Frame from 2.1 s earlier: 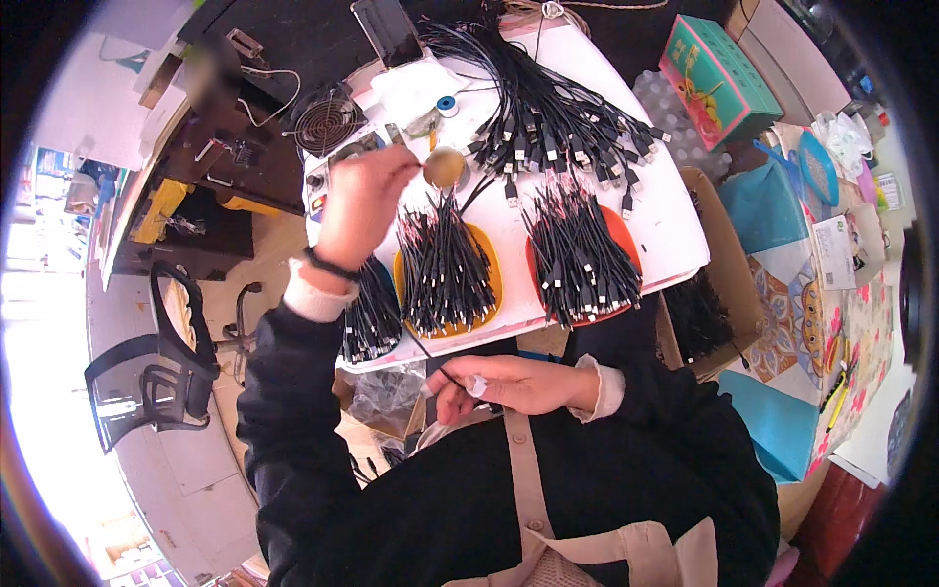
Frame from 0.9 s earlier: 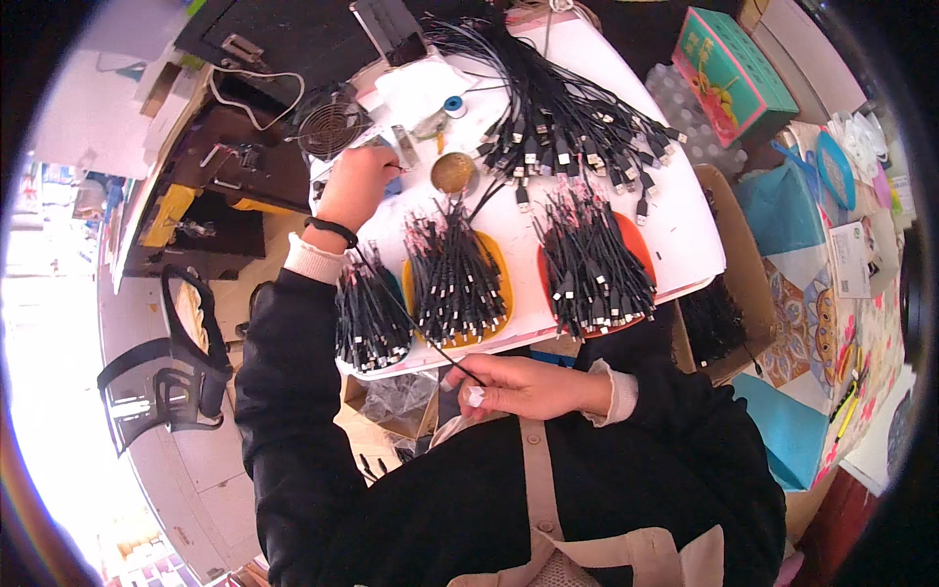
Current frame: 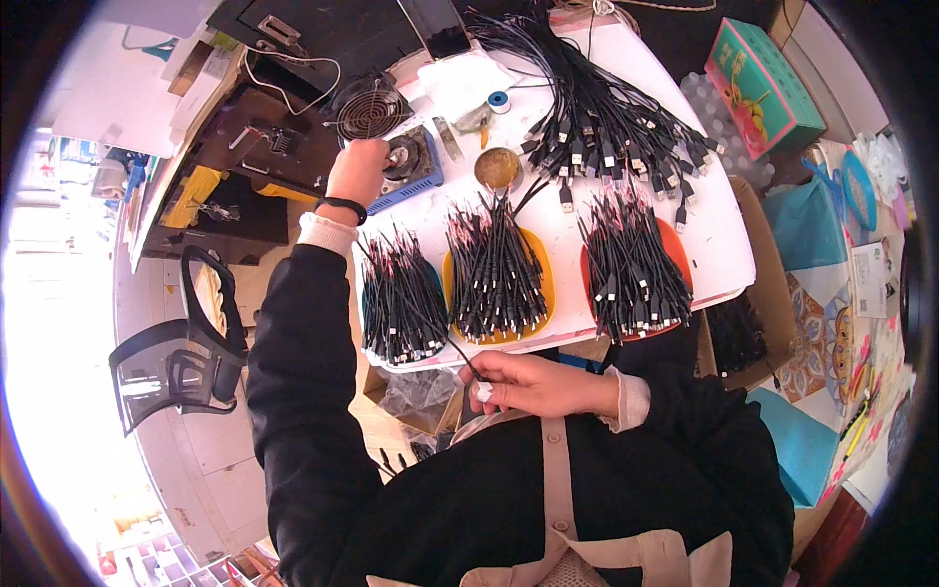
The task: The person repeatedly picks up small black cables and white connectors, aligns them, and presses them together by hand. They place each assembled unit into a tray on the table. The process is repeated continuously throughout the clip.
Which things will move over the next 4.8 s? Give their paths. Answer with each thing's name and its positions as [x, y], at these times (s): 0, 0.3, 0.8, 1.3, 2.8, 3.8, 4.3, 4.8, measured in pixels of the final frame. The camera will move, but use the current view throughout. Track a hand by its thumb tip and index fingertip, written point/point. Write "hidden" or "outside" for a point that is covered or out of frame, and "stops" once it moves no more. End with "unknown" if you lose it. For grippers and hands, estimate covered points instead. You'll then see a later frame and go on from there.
black multi-head USB cable: [445, 338] [446, 339] [521, 467] [746, 464] hidden hidden hidden hidden
black cable bunch with stripped ends: hidden hidden hidden hidden [402, 266] [432, 381] [503, 389] [527, 418]
short black cable: hidden hidden hidden hidden hidden [504, 229] [525, 379] hidden
left hand: [385, 161]/[380, 162] [383, 158]/[380, 157] [494, 374]/[504, 363] [763, 495]/[803, 465] [421, 253]/[407, 256] [412, 321]/[427, 315] [479, 361]/[489, 362] [524, 388]/[536, 384]
right hand: [478, 393]/[464, 383] [488, 394]/[472, 386] [561, 434]/[567, 383] [717, 474]/[760, 404] [577, 238]/[585, 235] [513, 244]/[522, 233] [532, 373]/[533, 360] [557, 389]/[555, 371]

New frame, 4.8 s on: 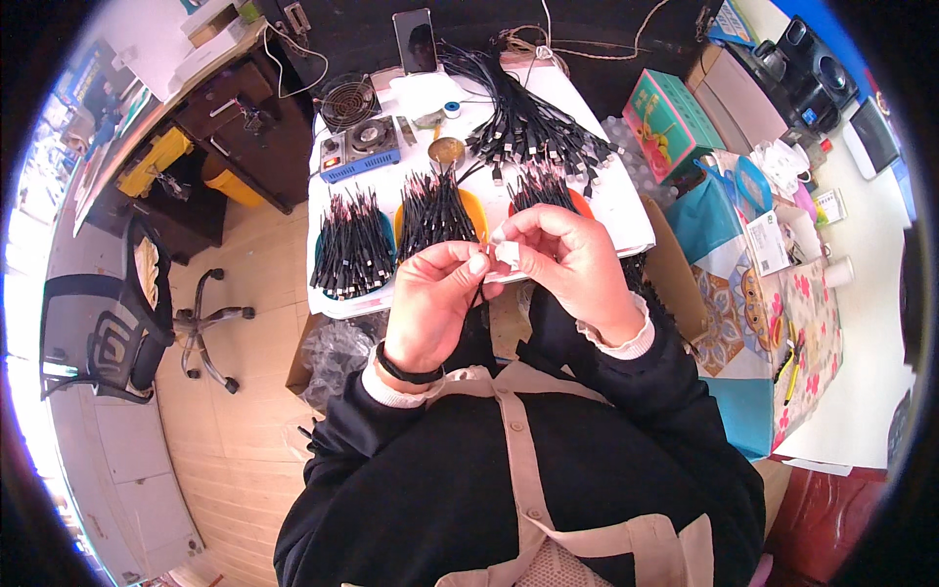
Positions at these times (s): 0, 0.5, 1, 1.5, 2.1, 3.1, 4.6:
black cable bunch with stripped ends: [480, 288] [491, 279] [495, 274] [503, 274] [495, 255] [471, 264] [516, 261]
short black cable: hidden hidden hidden hidden [569, 210] [537, 210] [549, 262]
left hand: [477, 258]/[486, 255] [481, 275]/[494, 281] [490, 278]/[499, 271] [497, 282]/[505, 271] [493, 257]/[504, 251] [474, 233]/[485, 226] [510, 257]/[521, 251]
right hand: [506, 249]/[502, 239] [505, 259]/[496, 254] [509, 252]/[506, 250] [512, 254]/[505, 256] [568, 201]/[571, 198] [532, 206]/[544, 204] [528, 247]/[534, 238]

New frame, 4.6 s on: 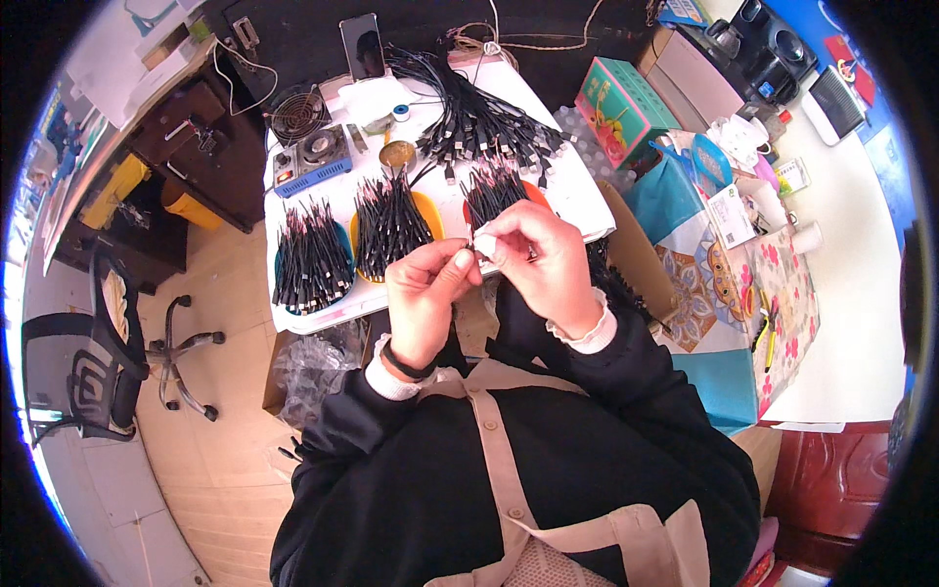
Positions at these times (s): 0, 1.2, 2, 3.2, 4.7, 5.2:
black cable bunch with stripped ends: [472, 258] [440, 242] [426, 240] [470, 252] [487, 285] [482, 305]
left hand: [466, 254]/[476, 248] [439, 247]/[453, 250] [408, 168]/[428, 171] [462, 255]/[480, 255] [482, 294]/[492, 298] [476, 311]/[484, 319]
right hand: [483, 242]/[489, 233] [516, 123]/[522, 123] [484, 300]/[487, 292] [489, 231]/[478, 226] [486, 264]/[505, 278] [549, 253]/[546, 277]

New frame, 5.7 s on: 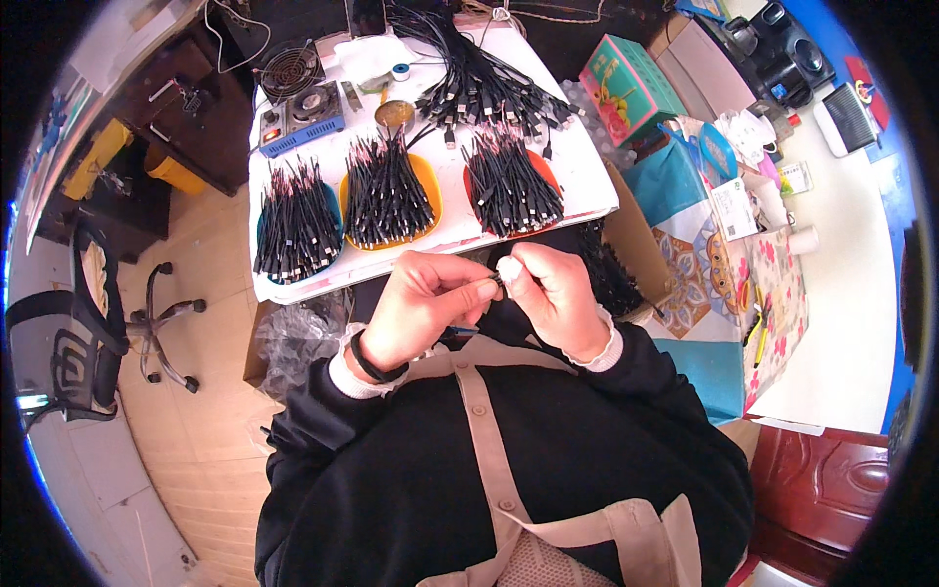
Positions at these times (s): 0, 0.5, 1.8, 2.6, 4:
black cable bunch with stripped ends: [496, 282] [478, 299] [494, 288] [485, 313] [481, 303]
left hand: [491, 288]/[497, 295] [468, 303]/[476, 310] [480, 299]/[491, 284] [476, 323]/[485, 321] [471, 305]/[482, 293]
right hand: [503, 271]/[518, 279] [530, 305]/[517, 262] [508, 291]/[506, 292] [508, 307]/[502, 288] [507, 304]/[503, 289]

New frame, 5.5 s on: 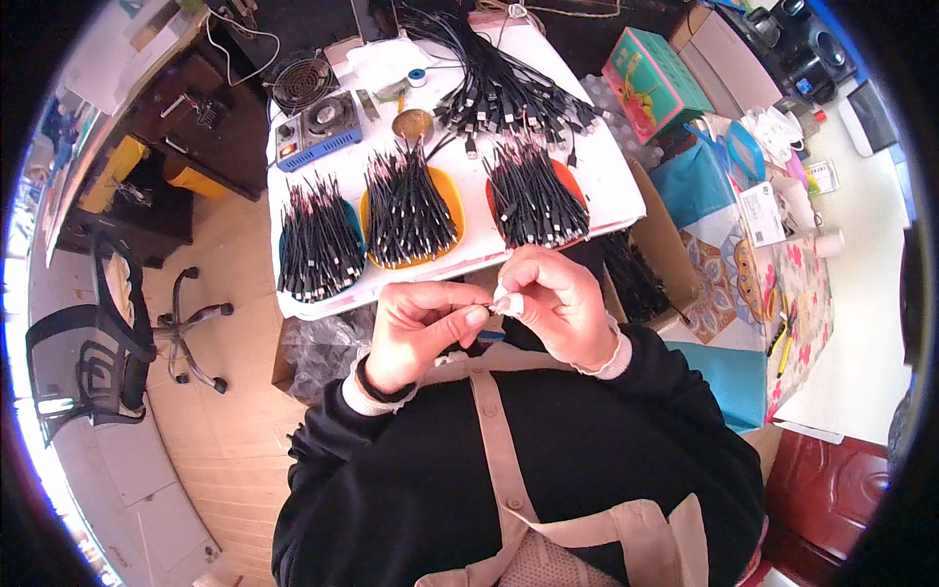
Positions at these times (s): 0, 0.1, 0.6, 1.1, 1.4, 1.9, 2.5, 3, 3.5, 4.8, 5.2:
black cable bunch with stripped ends: [489, 308] [483, 305] [412, 253] [406, 262] [407, 263] [405, 265] [354, 265] [362, 265] [364, 277] hidden hidden
left hand: [483, 314]/[496, 303] [477, 309]/[491, 302] [407, 110]/[406, 107] [397, 128]/[389, 129] [395, 127]/[390, 129] [395, 125]/[388, 126] [306, 127]/[299, 128] [311, 125]/[304, 125] [310, 121]/[309, 120] [333, 253]/[333, 251] [330, 222]/[318, 232]
right hand: [504, 309]/[501, 291] [502, 299]/[483, 257] [452, 293]/[428, 305] [445, 288]/[428, 300] [445, 291]/[426, 298] [447, 299]/[431, 306] [413, 309]/[404, 317] [410, 306]/[401, 313] [452, 324]/[443, 328] [642, 195]/[642, 200] [662, 219]/[653, 212]

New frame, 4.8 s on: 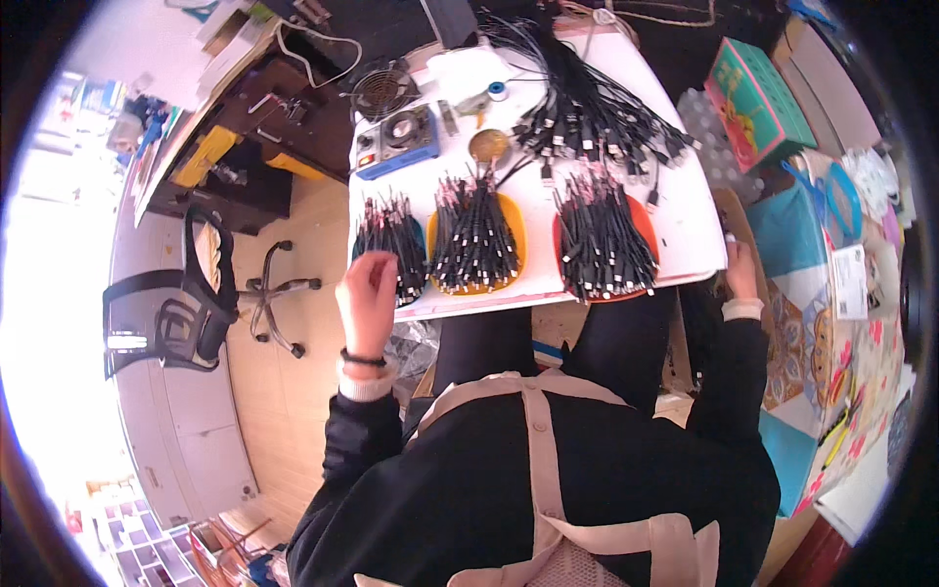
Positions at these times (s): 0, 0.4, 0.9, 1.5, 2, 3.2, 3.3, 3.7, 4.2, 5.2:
black cable bunch with stripped ends: hidden [396, 253] [351, 257] [400, 292] [468, 320] [499, 343] [501, 342] [524, 327] [521, 282] [517, 303]
short black cable: hidden hidden [493, 222] [488, 202] [495, 320] hidden hidden hidden hidden hidden
short black cable: hidden hidden hidden hidden hidden hidden hidden hidden [602, 218] [532, 302]
left hand: [397, 270]/[399, 267] [403, 235]/[391, 242] [348, 238]/[348, 242] [393, 255]/[407, 253] [452, 274]/[472, 252] [487, 336]/[510, 349] [489, 339]/[513, 346] [519, 337]/[535, 327] [516, 287]/[531, 278] [521, 259]/[541, 246]
right hand: [733, 236]/[733, 240] [742, 275]/[735, 264] [497, 199]/[513, 203] [483, 190]/[495, 189] [495, 314]/[492, 304] [513, 327]/[506, 319] [514, 327]/[507, 319] [531, 310]/[516, 301] [607, 198]/[617, 200] [540, 297]/[549, 295]

